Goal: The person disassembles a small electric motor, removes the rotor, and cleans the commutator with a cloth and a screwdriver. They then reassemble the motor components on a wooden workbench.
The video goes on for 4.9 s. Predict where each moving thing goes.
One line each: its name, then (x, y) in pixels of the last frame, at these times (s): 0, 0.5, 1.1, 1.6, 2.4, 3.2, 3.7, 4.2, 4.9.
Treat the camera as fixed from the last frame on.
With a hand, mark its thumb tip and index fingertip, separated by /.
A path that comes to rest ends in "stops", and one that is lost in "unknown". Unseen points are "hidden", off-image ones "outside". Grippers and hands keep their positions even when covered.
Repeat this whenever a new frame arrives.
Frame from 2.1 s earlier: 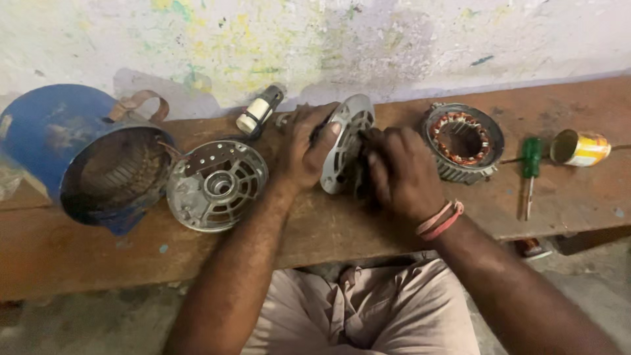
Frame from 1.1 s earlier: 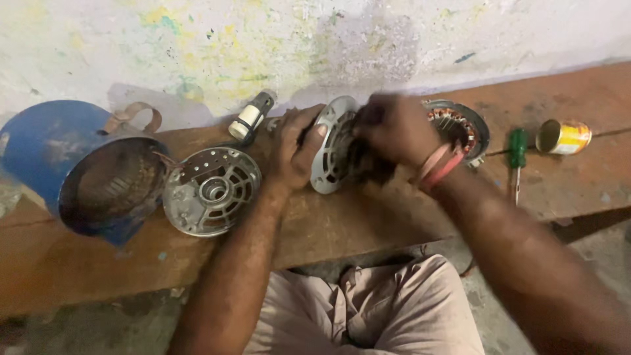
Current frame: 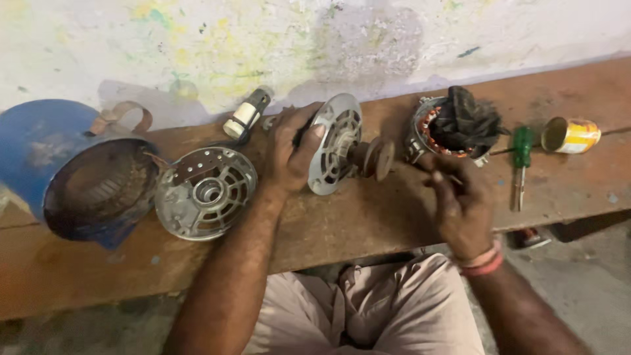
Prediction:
green-backed sandpaper strip: (434, 173) (392, 139) (378, 149) (377, 144) (426, 121) (400, 150) (393, 144) (393, 169) (408, 170)
right hand: (435, 176)/(432, 165) (405, 127)/(395, 120) (402, 133)/(393, 136) (398, 137)/(385, 138) (445, 135)/(442, 127) (404, 163)/(407, 160) (396, 173)/(394, 151) (399, 182)/(392, 158) (421, 168)/(417, 157)

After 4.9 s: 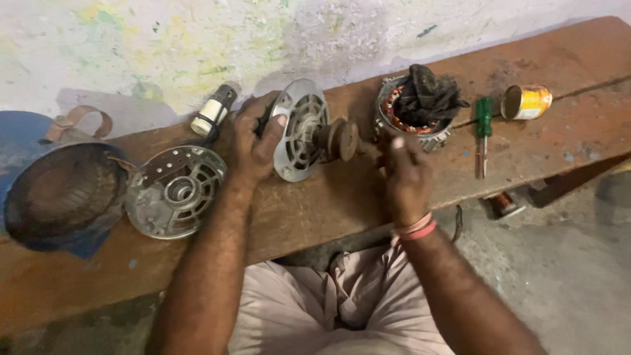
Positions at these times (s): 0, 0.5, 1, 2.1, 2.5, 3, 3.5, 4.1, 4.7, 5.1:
motor rotor with end cover and pulley: (302, 131) (304, 130) (289, 120) (288, 119) (290, 119) (289, 115) (290, 115) (289, 119) stops
green-handled screwdriver: (483, 133) (483, 133) (483, 133) (483, 133) (485, 136) (495, 115) (425, 135) (384, 163) (371, 164) (372, 169)
green-backed sandpaper strip: (375, 152) (362, 133) (358, 139) (368, 141) (375, 165) (373, 165) (375, 163) (371, 162) (364, 161) (363, 163)
left hand: (284, 120)/(285, 96) (285, 118)/(277, 84) (352, 166)/(345, 109) (351, 171)/(342, 109) (355, 162)/(347, 108) (344, 175)/(342, 111) (346, 172)/(343, 115) (363, 142)/(350, 114) (358, 142)/(348, 121) (356, 137)/(346, 124)
right hand: (386, 149)/(382, 138) (364, 133)/(364, 137) (360, 134)/(365, 144) (368, 141)/(376, 147) (486, 148)/(505, 148) (492, 119)/(505, 99) (419, 153)/(418, 118) (384, 167)/(377, 154) (372, 174)/(369, 148) (373, 174)/(367, 144)

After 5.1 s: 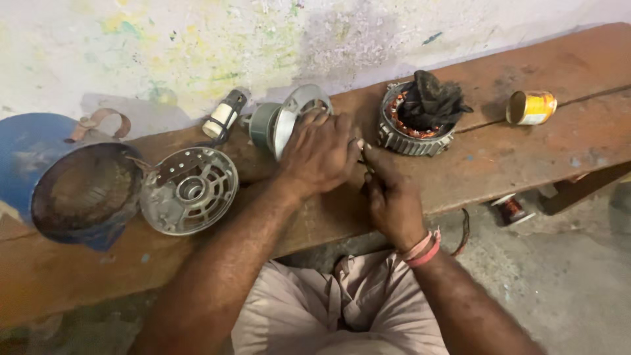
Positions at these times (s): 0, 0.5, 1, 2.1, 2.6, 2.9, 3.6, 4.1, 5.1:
green-handled screwdriver: (369, 166) (366, 163) (365, 160) (366, 161) (364, 158) (367, 157) (365, 159) (362, 169) (376, 213)
left hand: (355, 136)/(346, 124) (355, 136)/(347, 121) (354, 133)/(348, 122) (355, 134)/(348, 117) (352, 133)/(345, 120) (353, 133)/(345, 117) (354, 135)/(347, 124) (354, 135)/(348, 120) (344, 164)/(345, 126)

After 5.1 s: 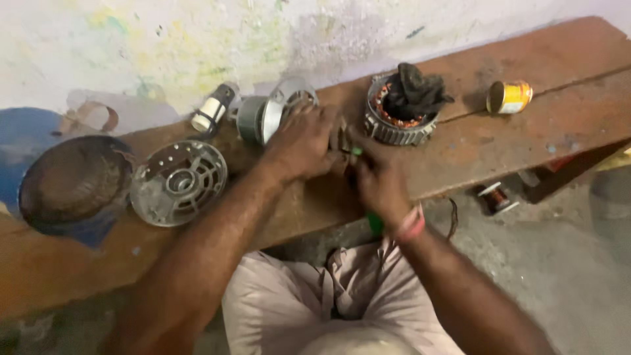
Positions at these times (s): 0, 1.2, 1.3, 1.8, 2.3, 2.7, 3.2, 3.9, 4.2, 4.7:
green-handled screwdriver: (367, 202) (468, 145) (463, 130) (458, 133) stops
green-backed sandpaper strip: (355, 152) (365, 151) (363, 149) (360, 138) (359, 125) (358, 132) (361, 141) (355, 146) (363, 133) (363, 128)
left hand: (336, 156)/(336, 119) (338, 162)/(338, 110) (335, 158)/(339, 103) (334, 162)/(334, 107) (333, 163)/(336, 102) (331, 161)/(335, 102) (332, 157)/(333, 101) (329, 153)/(330, 103) (334, 154)/(335, 102) (329, 156)/(329, 105)
right hand: (360, 164)/(352, 136) (469, 123)/(470, 113) (457, 118)/(466, 100) (363, 151)/(362, 142) (367, 132)/(370, 122) (359, 136)/(361, 134) (349, 138)/(354, 142) (346, 137)/(351, 136) (349, 137)/(353, 144) (349, 132)/(354, 141)

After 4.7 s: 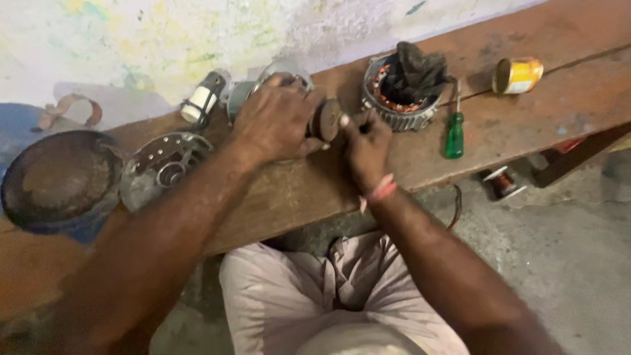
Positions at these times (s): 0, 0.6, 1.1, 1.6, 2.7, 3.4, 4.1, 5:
green-backed sandpaper strip: (355, 120) (351, 129) (353, 126) (355, 125) (351, 131) (348, 131) (354, 124) (356, 120)

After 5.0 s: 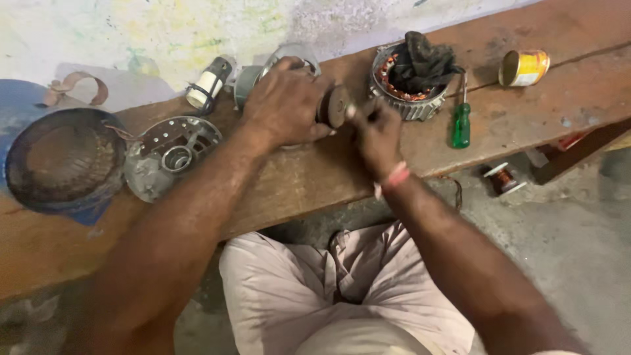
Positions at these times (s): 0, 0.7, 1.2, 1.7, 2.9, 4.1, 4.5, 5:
dark cleaning cloth: (424, 63) (424, 63) (424, 63) (424, 63) (419, 67) (334, 125) (441, 42) (411, 73)
green-backed sandpaper strip: (362, 110) (346, 119) (345, 115) (351, 122) (368, 151) hidden hidden hidden
left hand: (330, 136)/(329, 85) (328, 136)/(327, 85) (329, 138)/(328, 85) (328, 137)/(327, 86) (319, 140)/(322, 87) (317, 136)/(324, 85) (328, 146)/(331, 76) (338, 154)/(349, 81)
right hand: (346, 113)/(356, 122) (343, 117)/(353, 126) (345, 113)/(356, 120) (343, 116)/(353, 121) (434, 64)/(436, 49) (335, 148)/(337, 124) (451, 57)/(450, 31) (361, 159)/(368, 145)

